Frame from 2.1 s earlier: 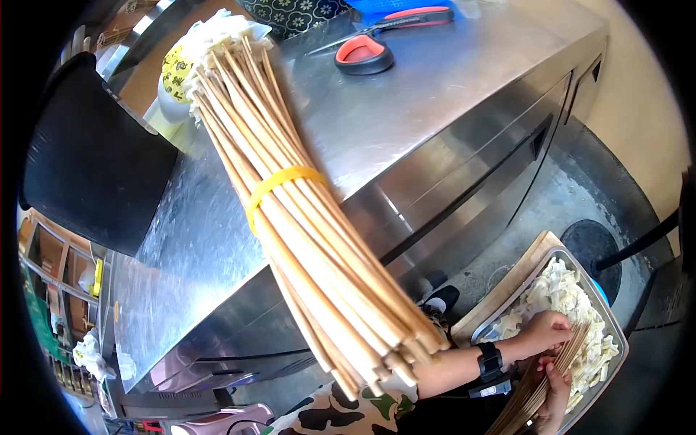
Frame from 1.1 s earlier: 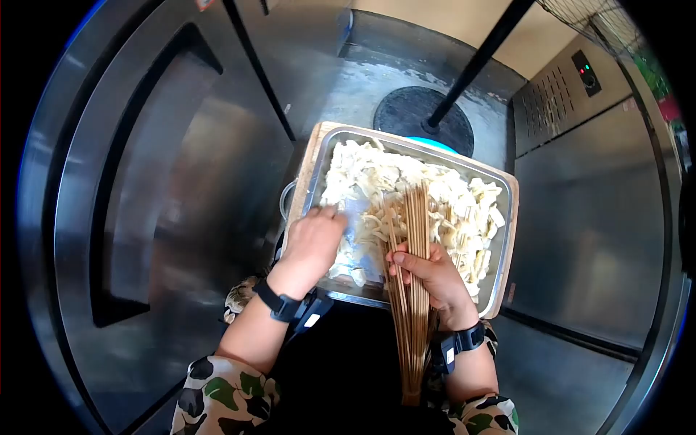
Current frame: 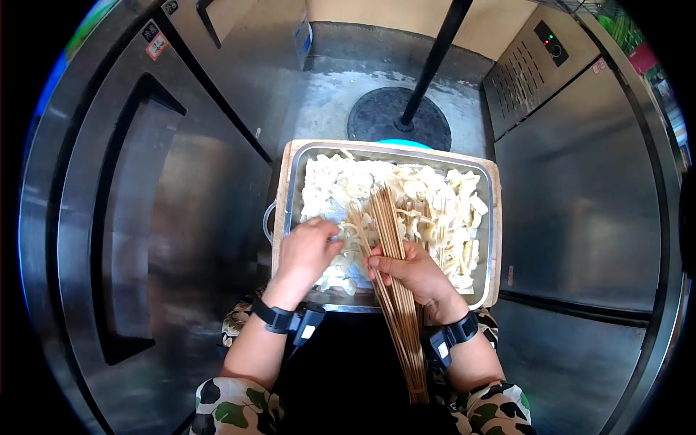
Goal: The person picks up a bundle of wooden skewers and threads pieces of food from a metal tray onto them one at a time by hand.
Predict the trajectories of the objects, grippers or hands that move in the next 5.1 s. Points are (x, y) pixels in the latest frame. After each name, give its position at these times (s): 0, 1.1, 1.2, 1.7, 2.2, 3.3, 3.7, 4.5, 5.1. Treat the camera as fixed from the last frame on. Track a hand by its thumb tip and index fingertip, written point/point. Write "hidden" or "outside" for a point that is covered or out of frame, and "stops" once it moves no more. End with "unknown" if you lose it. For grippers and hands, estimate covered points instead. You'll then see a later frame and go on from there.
pale food strip: hidden (348, 198) (348, 197) (356, 204) (348, 208) (355, 217) (358, 226) (365, 224) (367, 230)
left hand: (341, 246)/(335, 236) (344, 210)/(344, 199) (344, 211)/(347, 199) (353, 218)/(356, 206) (346, 208)/(352, 204) (348, 207)/(350, 202) (348, 216)/(354, 213) (360, 220)/(364, 214) (363, 242)/(361, 235)

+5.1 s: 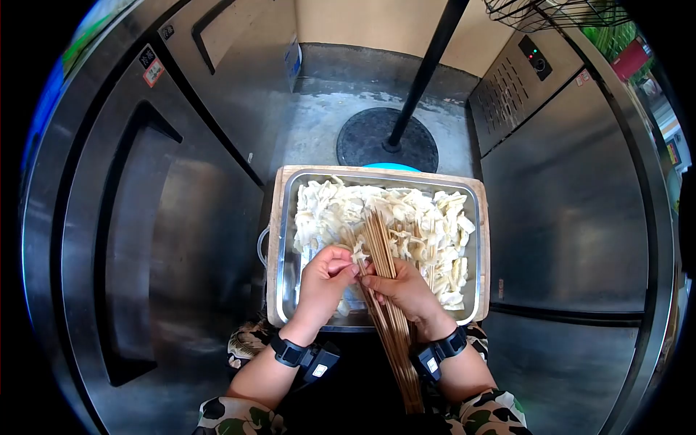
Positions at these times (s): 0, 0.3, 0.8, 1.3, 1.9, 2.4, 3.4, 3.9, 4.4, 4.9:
pale food strip: hidden hidden hidden hidden hidden hidden (320, 233) (323, 225) (341, 241) (340, 244)
left hand: (356, 266)/(353, 259) (356, 253)/(353, 250) (352, 235)/(354, 234) (350, 242)/(349, 243) (341, 246)/(339, 236) (328, 288)/(325, 278) (316, 233)/(322, 230) (328, 231)/(329, 221) (340, 246)/(340, 235) (335, 236)/(339, 226)

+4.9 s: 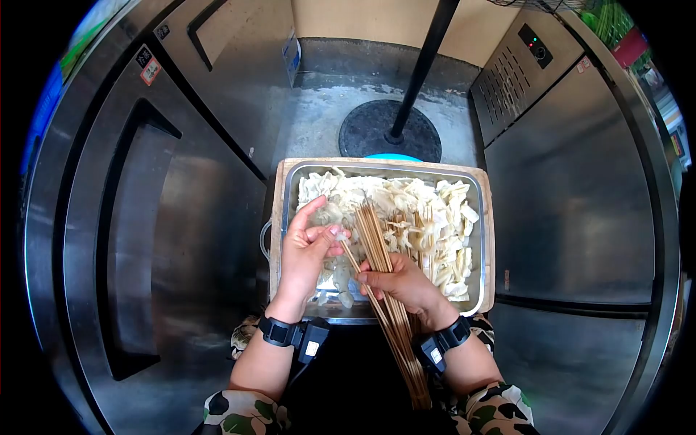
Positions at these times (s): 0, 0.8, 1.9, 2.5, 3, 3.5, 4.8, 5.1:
pale food strip: (340, 235) (346, 238) (354, 250) (352, 249) (351, 251) (352, 252) (359, 262) (366, 254)
pale food strip: hidden hidden hidden (329, 242) (339, 226) (343, 235) (358, 254) (366, 245)
left hand: (335, 226)/(339, 216) (337, 231)/(342, 220) (333, 279)/(338, 268) (331, 247)/(330, 242) (336, 227)/(338, 219) (339, 235)/(341, 230) (353, 242)/(359, 242) (361, 239)/(363, 241)

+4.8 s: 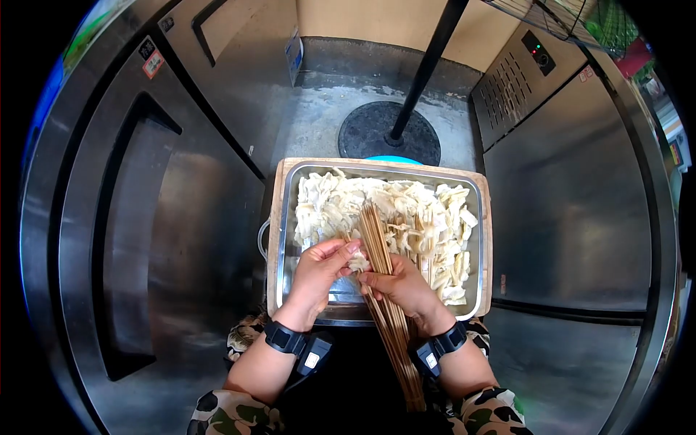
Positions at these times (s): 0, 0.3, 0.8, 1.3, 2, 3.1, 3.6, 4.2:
pale food strip: hidden hidden hidden hidden hidden (331, 246) (325, 223) (320, 219)
left hand: (353, 244)/(359, 244) (361, 241)/(363, 243) (357, 236)/(358, 237) (340, 239)/(336, 217) (328, 271)/(334, 259) (325, 252)/(323, 248) (324, 228)/(325, 219) (322, 221)/(327, 209)

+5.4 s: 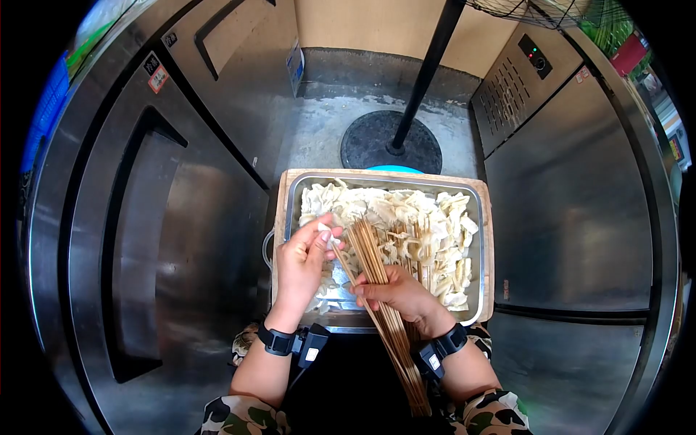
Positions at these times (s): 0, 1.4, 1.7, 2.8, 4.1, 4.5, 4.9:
pale food strip: (329, 236) (344, 257) stops
left hand: (328, 232)/(333, 218) (310, 269)/(309, 259) (319, 276)/(325, 264) (328, 277)/(330, 269) (332, 241)/(329, 232) (328, 239)/(333, 224) (332, 244)/(338, 235)

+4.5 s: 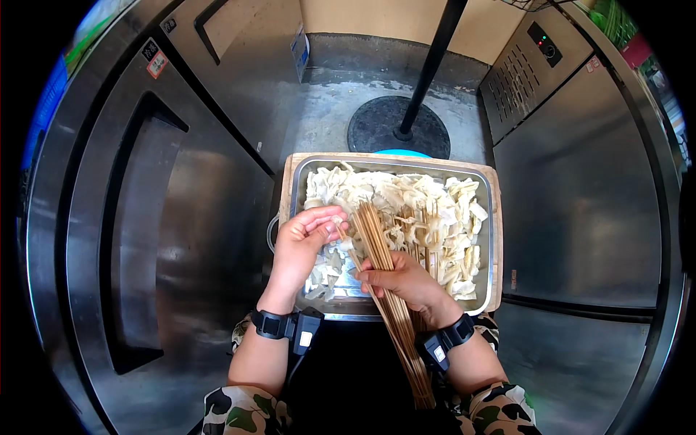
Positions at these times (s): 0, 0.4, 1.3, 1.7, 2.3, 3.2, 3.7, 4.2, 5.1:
pale food strip: (336, 221) (343, 231) (349, 236) (349, 236) (347, 238) stops
pale food strip: hidden hidden hidden (335, 227) (337, 213) (332, 215) (325, 209) (334, 217) (339, 229)
left hand: (333, 224)/(338, 208) (337, 229)/(344, 219) (332, 263)/(340, 256) (329, 236)/(331, 232) (335, 219)/(334, 215) (333, 215)/(333, 217) (322, 211)/(319, 201) (333, 222)/(331, 211) (330, 225)/(336, 219)

